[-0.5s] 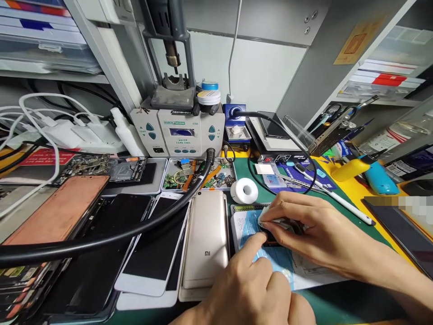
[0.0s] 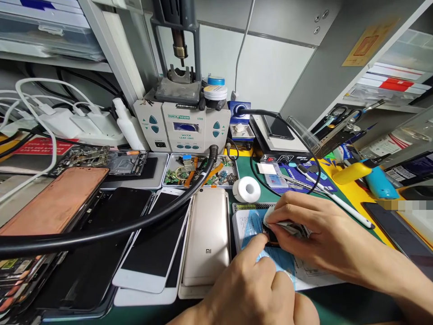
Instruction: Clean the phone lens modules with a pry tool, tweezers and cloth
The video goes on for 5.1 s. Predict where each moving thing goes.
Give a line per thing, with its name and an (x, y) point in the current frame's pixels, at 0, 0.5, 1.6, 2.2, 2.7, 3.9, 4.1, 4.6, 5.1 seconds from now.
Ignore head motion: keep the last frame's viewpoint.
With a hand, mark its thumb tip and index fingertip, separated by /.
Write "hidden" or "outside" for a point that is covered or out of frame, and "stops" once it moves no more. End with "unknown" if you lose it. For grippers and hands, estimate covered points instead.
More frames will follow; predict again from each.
white cleaning cloth with green stains: (269, 215) (285, 203) (295, 195) (301, 191) (308, 200) (345, 222) (349, 232) (357, 228) (346, 203)
left hand: (274, 282)/(275, 312) (279, 281)/(273, 318) (264, 278)/outside (284, 278)/(293, 302) (310, 228)/(300, 224) (383, 189)/(351, 196) (384, 190)/(349, 197) outside/(374, 208) (356, 221)/(359, 207)
right hand: (273, 228)/(268, 232) (287, 211)/(286, 209) (303, 191)/(290, 189) (315, 188)/(305, 181) (322, 197)/(316, 187) (362, 227)/(324, 215) (366, 227)/(338, 229) (365, 205)/(335, 208) (366, 192)/(339, 190)

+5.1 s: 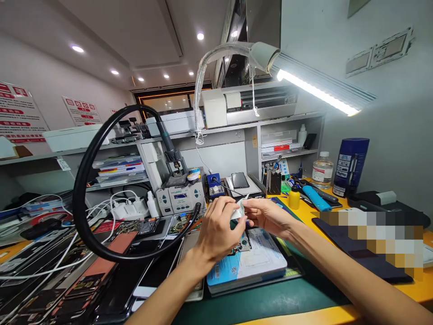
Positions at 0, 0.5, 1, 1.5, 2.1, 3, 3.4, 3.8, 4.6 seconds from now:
white cleaning cloth with green stains: (239, 210) (237, 213) (225, 215) (221, 218) (233, 236) (235, 236) (229, 225) (234, 229) (234, 228)
left hand: (242, 217)/(243, 210) (227, 203)/(228, 208) (212, 193)/(211, 197) (218, 206)/(218, 208) (225, 219)/(226, 221) (231, 215)/(233, 216) (227, 213)/(228, 214) (230, 218)/(232, 219) (229, 221)/(233, 222)
right hand: (241, 202)/(242, 206) (243, 204)/(245, 207) (240, 216)/(244, 221) (239, 214)/(236, 213) (235, 221)/(240, 222) (234, 220)/(231, 221) (236, 211)/(237, 216) (234, 216)/(230, 216) (235, 210)/(238, 218)

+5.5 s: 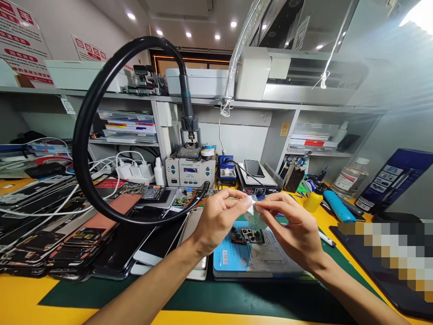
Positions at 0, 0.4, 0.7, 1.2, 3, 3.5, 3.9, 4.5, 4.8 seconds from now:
white cleaning cloth with green stains: (253, 217) (250, 214) (249, 211) (249, 215) hidden (221, 207) (227, 218) (238, 223) (248, 230)
left hand: (252, 202)/(250, 204) (250, 206)/(251, 211) (247, 206)/(255, 211) (245, 202)/(244, 193) unknown
right hand: (261, 209)/(255, 208) (257, 208)/(254, 210) (257, 211)/(252, 210) (263, 195)/(265, 204) outside (233, 187)/(236, 181) (243, 212)/(245, 219) (254, 210)/(253, 223) (256, 212)/(255, 224)

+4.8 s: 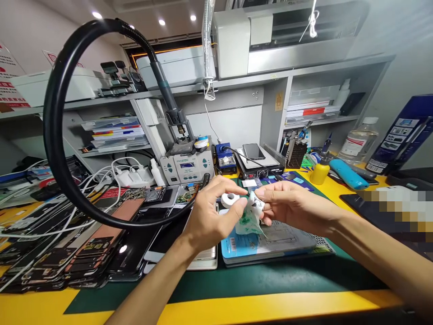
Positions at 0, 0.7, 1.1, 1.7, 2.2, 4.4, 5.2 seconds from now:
left hand: (243, 202)/(248, 199) (248, 206)/(257, 205) (245, 198)/(250, 202) (248, 201)/(254, 201) (246, 192)/(247, 201) outside outside

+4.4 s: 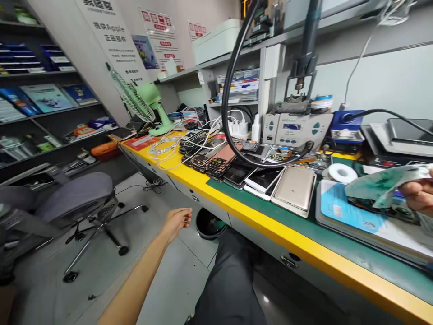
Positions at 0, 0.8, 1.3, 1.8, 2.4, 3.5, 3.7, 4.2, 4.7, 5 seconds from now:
white cleaning cloth with green stains: hidden hidden (400, 191) (415, 212) (384, 189) (386, 194) (384, 198) (396, 202) (393, 199) (388, 197)
left hand: (195, 205)/(195, 209) (201, 205)/(199, 205) (271, 220)/(257, 223) outside (424, 176)/(399, 188) (422, 171)/(405, 190) (423, 174)/(420, 193) (427, 180)/(428, 202) (424, 178)/(417, 198) (420, 175)/(406, 187)

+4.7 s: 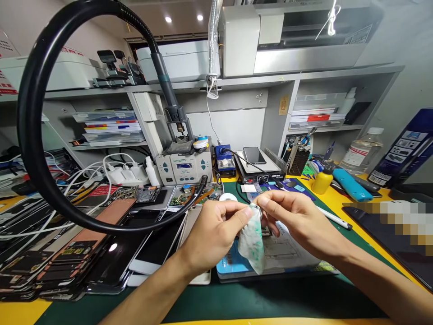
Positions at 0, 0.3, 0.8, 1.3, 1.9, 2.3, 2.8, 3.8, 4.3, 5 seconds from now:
white cleaning cloth with green stains: (252, 237) (249, 237) (246, 240) (250, 249) (252, 238) (251, 235) (249, 233) (241, 218) (252, 229) (252, 216)
left hand: (258, 211)/(262, 228) (256, 209)/(255, 218) (255, 208)/(253, 217) (253, 214)/(257, 221) (256, 209)/(261, 212) (256, 208)/(255, 214) (253, 204)/(248, 209) (239, 197)/(241, 198) (253, 202)/(252, 211) (241, 196)/(246, 204)
right hand: (255, 202)/(259, 217) (258, 201)/(257, 207) (257, 213)/(251, 213) (255, 215)/(253, 220) (256, 213)/(257, 218) (255, 206)/(256, 213) (257, 201)/(258, 210) (255, 202)/(255, 203) (256, 210)/(259, 215) (256, 197)/(258, 202)

